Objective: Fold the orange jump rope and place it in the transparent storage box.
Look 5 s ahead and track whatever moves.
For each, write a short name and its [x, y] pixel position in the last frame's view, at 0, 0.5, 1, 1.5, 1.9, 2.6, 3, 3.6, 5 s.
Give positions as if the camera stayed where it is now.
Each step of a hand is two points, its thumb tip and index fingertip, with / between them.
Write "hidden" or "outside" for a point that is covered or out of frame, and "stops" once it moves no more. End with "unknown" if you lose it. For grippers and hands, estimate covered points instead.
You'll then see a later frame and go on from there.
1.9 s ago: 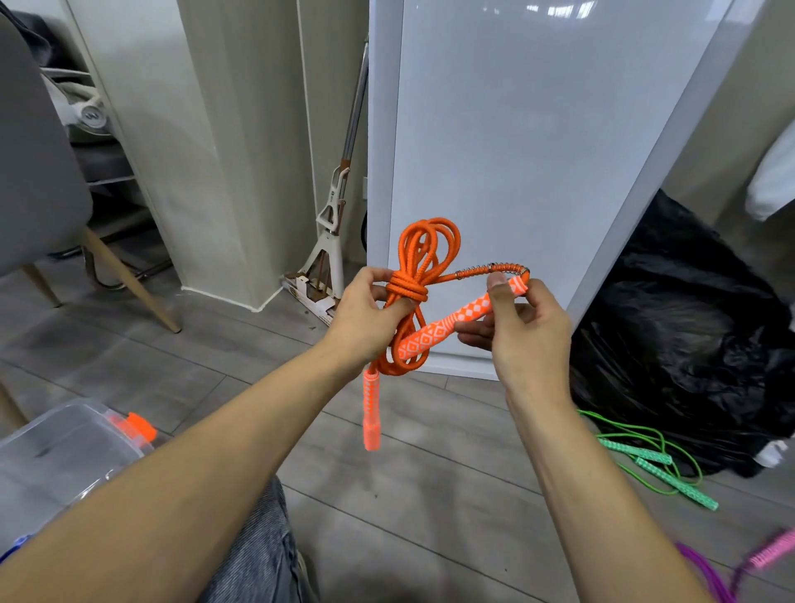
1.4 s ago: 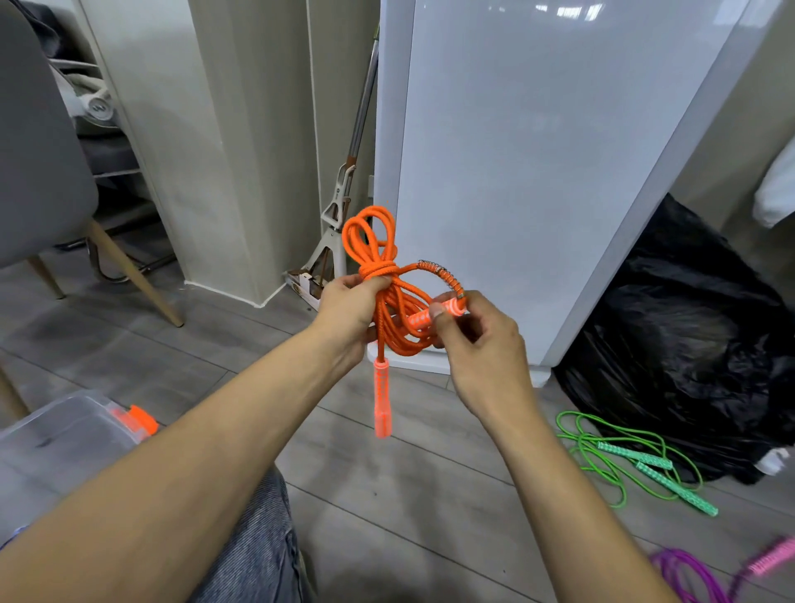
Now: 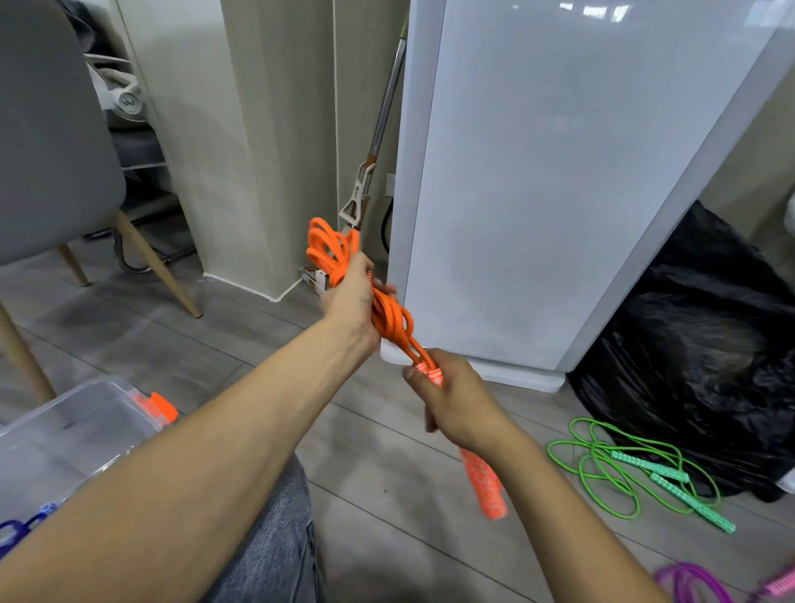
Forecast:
orange jump rope: [383, 311] [348, 326] [426, 327] [452, 336] [385, 316] [145, 392] [74, 429] [89, 484] [44, 488]
left hand: [372, 266]/[370, 275] [357, 272]/[350, 280] [424, 321]/[427, 312] [430, 369]/[436, 311] [363, 339]/[381, 294] [135, 431]/[137, 388] [61, 490]/[44, 459] [119, 497]/[76, 474] [113, 467]/[115, 463]
right hand: [404, 370]/[419, 387] [454, 433]/[466, 431] [497, 391]/[497, 370] [490, 365]/[497, 338] [422, 364]/[430, 283] [210, 423]/[177, 363] [129, 444]/[96, 402] [134, 465]/[139, 454] [167, 432]/[155, 414]

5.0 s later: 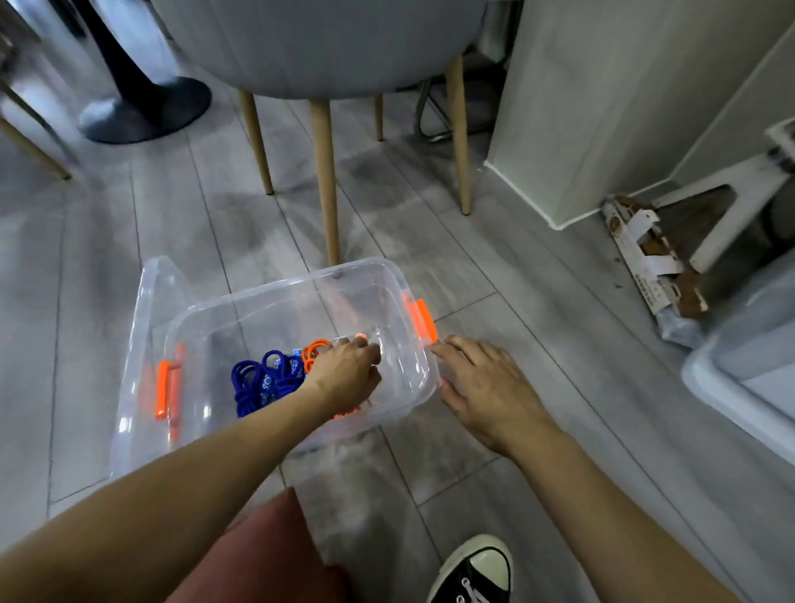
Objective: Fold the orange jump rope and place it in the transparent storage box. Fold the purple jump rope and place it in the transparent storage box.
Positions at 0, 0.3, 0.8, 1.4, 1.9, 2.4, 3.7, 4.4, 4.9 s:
orange jump rope: [325, 364] [364, 371] stops
left hand: [376, 367]/[377, 360] [465, 352]/[474, 330] outside unknown
right hand: [446, 380]/[437, 346] [533, 365]/[531, 324] outside unknown

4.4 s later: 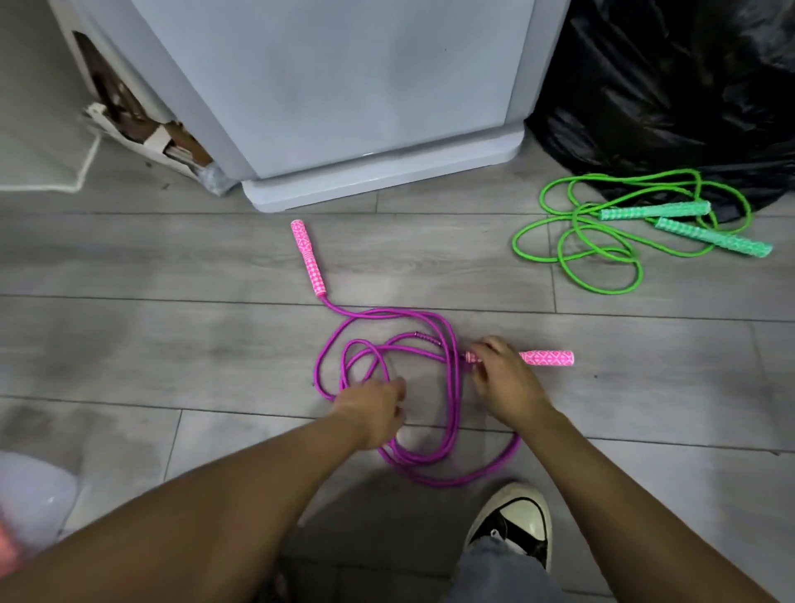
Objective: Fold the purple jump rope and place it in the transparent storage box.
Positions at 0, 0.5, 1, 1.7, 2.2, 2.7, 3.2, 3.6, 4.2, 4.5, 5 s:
purple jump rope with pink handles: [410, 379] [405, 380] [398, 378] [407, 381] [368, 414] hidden hidden hidden hidden hidden hidden
left hand: [397, 403]/[394, 387] [359, 336]/[388, 306] [334, 299]/[331, 288] [323, 356]/[328, 353] [360, 307]/[373, 271] [62, 30]/[122, 88] unknown
right hand: [481, 371]/[474, 352] [451, 338]/[458, 336] [505, 333]/[512, 334] [449, 346]/[442, 316] [403, 275]/[407, 280] outside/[177, 45] unknown

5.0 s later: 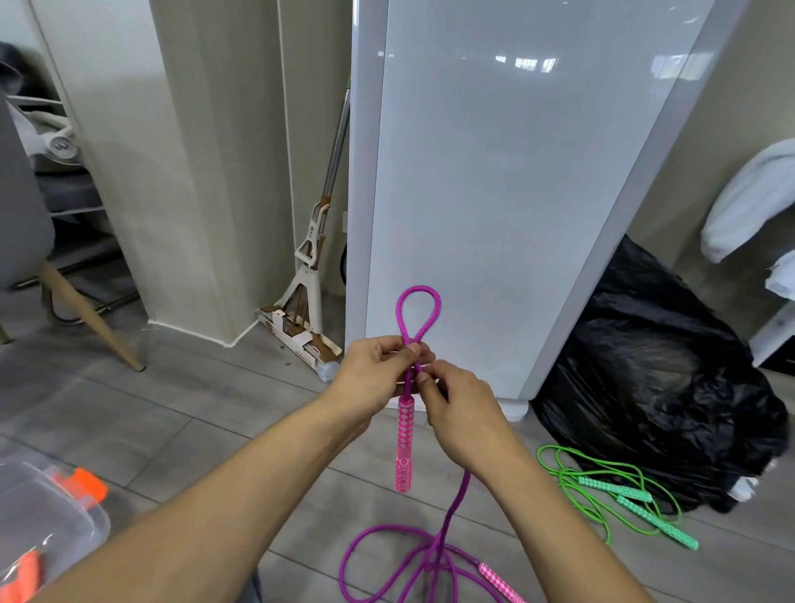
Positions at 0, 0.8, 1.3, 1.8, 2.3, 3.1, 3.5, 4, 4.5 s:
purple jump rope with pink handles: [435, 491] [423, 408] [436, 408] [420, 411] [399, 367] [413, 389] [374, 371] [387, 360] [429, 405]
left hand: [408, 342]/[420, 348] [382, 331]/[393, 340] [433, 359]/[446, 380] [426, 357]/[433, 377] [348, 319]/[363, 329] [416, 356]/[433, 367] [366, 324]/[373, 325] [388, 324]/[392, 336] [441, 366]/[448, 384]
right hand: [420, 370]/[412, 389] [459, 353]/[462, 367] [452, 347]/[449, 362] [453, 355]/[449, 370] [526, 385]/[523, 405] [422, 376]/[416, 380] [411, 394]/[417, 421] [464, 370]/[468, 380] [453, 355]/[455, 362]

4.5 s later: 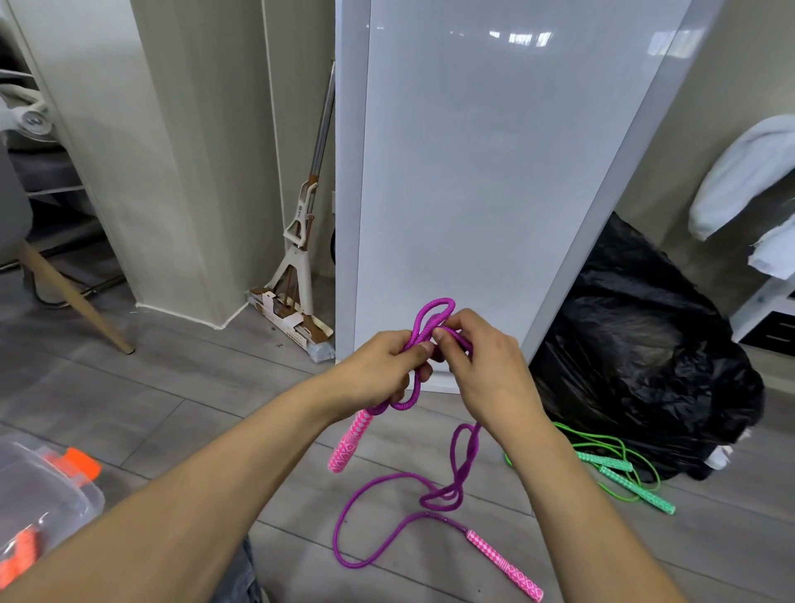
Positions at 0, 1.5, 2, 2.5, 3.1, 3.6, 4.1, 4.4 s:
purple jump rope with pink handles: [416, 379] [318, 307] [369, 340] [364, 334] [392, 364] [296, 303] [325, 312] [347, 321]
left hand: [428, 341]/[435, 358] [322, 275]/[327, 275] [378, 300]/[381, 311] [376, 308]/[375, 315] [404, 331]/[414, 340] [293, 283]/[303, 281] [317, 283]/[325, 279] [346, 292]/[353, 289]
right hand: [439, 329]/[441, 336] [523, 432]/[523, 425] [440, 339]/[433, 360] [494, 325]/[478, 337] [405, 356]/[399, 374] [491, 419]/[492, 431] [461, 374]/[454, 372] [381, 376]/[375, 384]

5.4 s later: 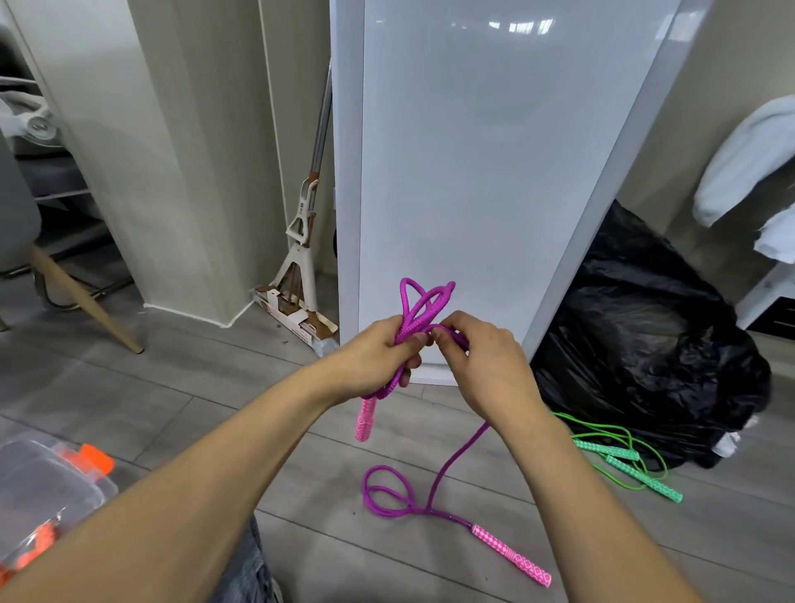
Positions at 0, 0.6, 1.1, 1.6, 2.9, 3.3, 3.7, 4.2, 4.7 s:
purple jump rope with pink handles: [407, 338] [381, 333] [361, 322] [392, 342] [399, 326] [415, 346] [379, 324] [378, 327] [390, 334]
left hand: [423, 333]/[426, 343] [398, 322]/[397, 335] [374, 309]/[381, 310] [405, 331]/[411, 344] [409, 317]/[411, 312] [433, 337]/[438, 343] [386, 314]/[389, 312] [390, 309]/[397, 321] [404, 323]/[406, 334]
right hand: [437, 326]/[436, 334] [454, 331]/[458, 347] [493, 316]/[484, 335] [413, 361]/[400, 359] [445, 319]/[444, 335] [445, 322]/[443, 336] [471, 329]/[473, 350] [478, 311]/[469, 331] [405, 347]/[402, 365]

